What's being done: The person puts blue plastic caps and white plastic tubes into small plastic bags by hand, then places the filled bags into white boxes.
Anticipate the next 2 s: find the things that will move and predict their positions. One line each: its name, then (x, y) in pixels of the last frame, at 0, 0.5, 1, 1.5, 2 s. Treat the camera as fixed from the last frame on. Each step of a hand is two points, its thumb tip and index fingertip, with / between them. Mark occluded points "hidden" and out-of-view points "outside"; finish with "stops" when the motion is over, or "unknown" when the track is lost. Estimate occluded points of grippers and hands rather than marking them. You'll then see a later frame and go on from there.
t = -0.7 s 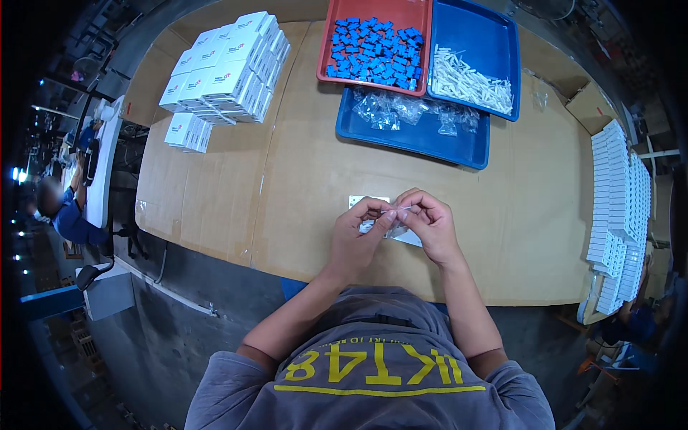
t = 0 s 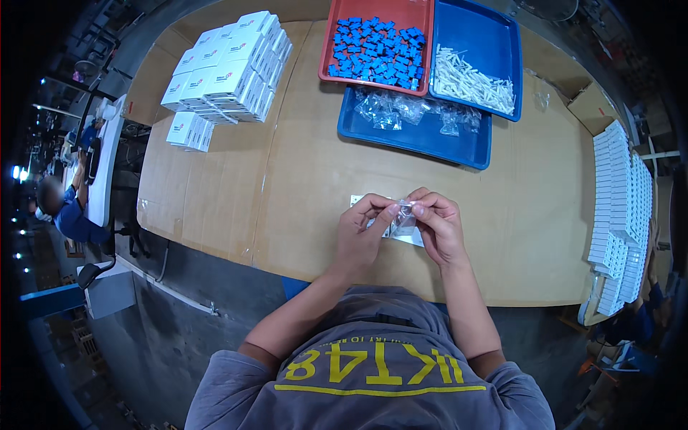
left hand: (393, 211)/(397, 209) (384, 204)/(395, 209) (389, 212)/(387, 203) (388, 217)/(393, 199) (383, 211)/(382, 199)
right hand: (417, 209)/(415, 206) (422, 210)/(415, 202) (398, 221)/(399, 191) (396, 215)/(397, 192) (397, 212)/(396, 194)

